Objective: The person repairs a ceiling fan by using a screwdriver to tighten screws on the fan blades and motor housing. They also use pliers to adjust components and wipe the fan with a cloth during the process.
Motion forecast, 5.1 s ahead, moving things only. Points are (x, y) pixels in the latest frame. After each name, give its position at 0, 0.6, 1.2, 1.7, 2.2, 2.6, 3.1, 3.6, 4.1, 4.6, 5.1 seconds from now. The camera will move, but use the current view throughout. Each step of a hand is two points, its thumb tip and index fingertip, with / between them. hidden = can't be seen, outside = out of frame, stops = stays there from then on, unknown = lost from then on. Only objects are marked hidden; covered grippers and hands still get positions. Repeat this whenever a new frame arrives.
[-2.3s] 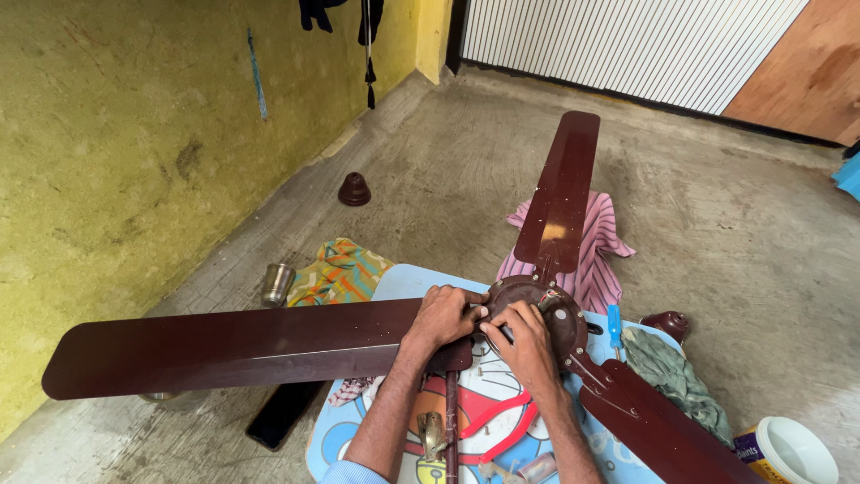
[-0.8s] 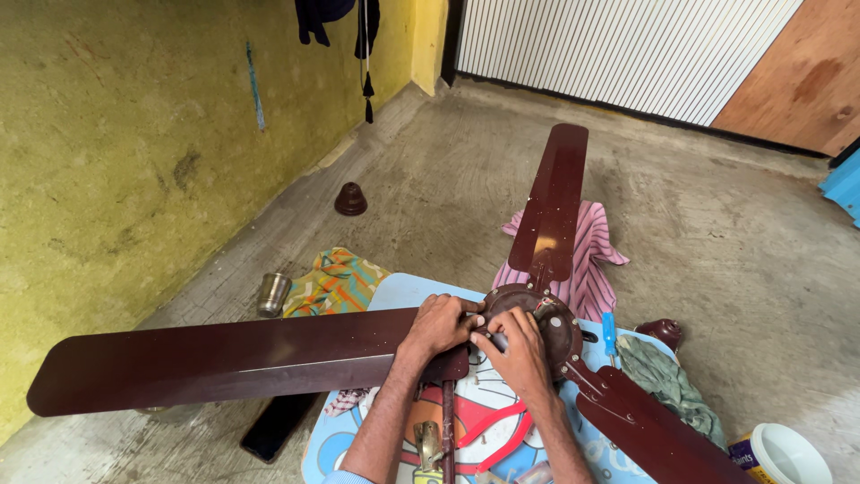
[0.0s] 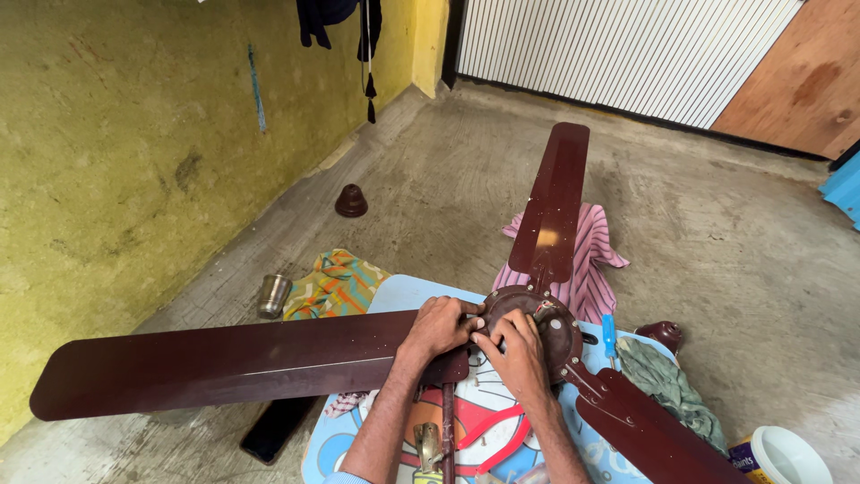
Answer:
left hand: (479, 322)/(481, 308) (479, 323)/(480, 307) (479, 323)/(480, 306) (478, 323)/(479, 306) (478, 324)/(479, 307) (479, 326)/(479, 308) (478, 326)/(479, 308) (477, 328)/(479, 308) (477, 328)/(476, 309) (481, 331)/(477, 323) (479, 332)/(479, 326)

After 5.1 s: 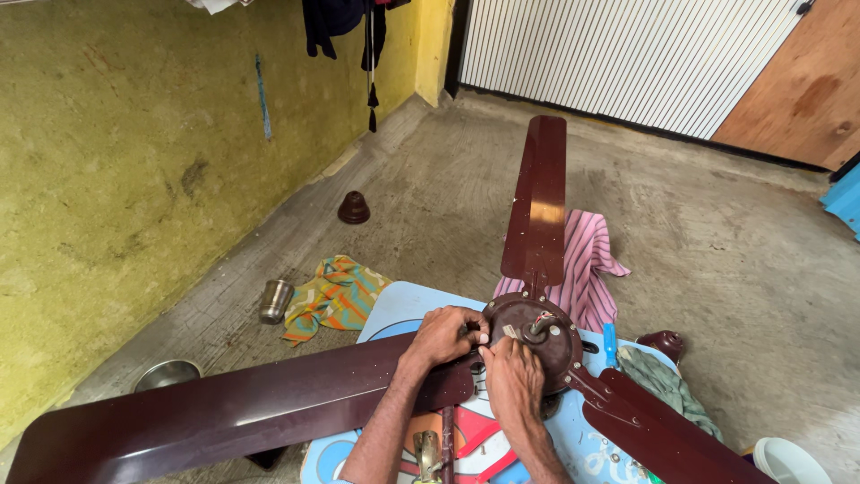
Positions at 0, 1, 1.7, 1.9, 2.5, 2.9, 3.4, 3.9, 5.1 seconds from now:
green-handled screwdriver: hidden (653, 472) (647, 483) outside outside (612, 464) (521, 278) (524, 281) (505, 294)
left hand: (483, 339)/(484, 334) (480, 339)/(484, 336) (498, 357)/(488, 329) (497, 373)/(487, 328) (497, 368)/(487, 327) (493, 372)/(498, 338) (488, 366)/(496, 347) (490, 353)/(498, 346) (488, 365)/(497, 355)
right hand: (481, 350)/(501, 352) (484, 355)/(494, 355) (608, 461)/(601, 448) outside/(633, 483) outside/(639, 469) (630, 469)/(614, 432) (524, 281)/(514, 258) (532, 280)/(518, 266) (502, 289)/(494, 287)

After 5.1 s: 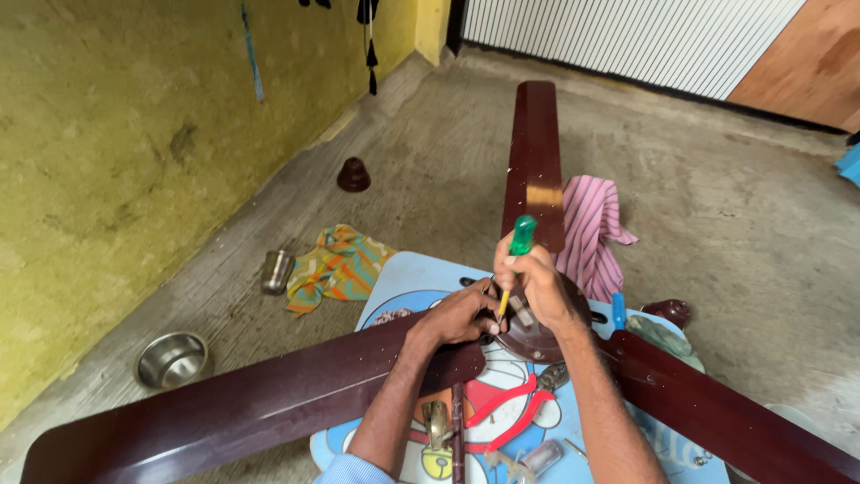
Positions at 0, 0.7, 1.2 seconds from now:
right hand: (511, 259)/(503, 256) (500, 190)/(512, 228) (518, 222)/(534, 255)

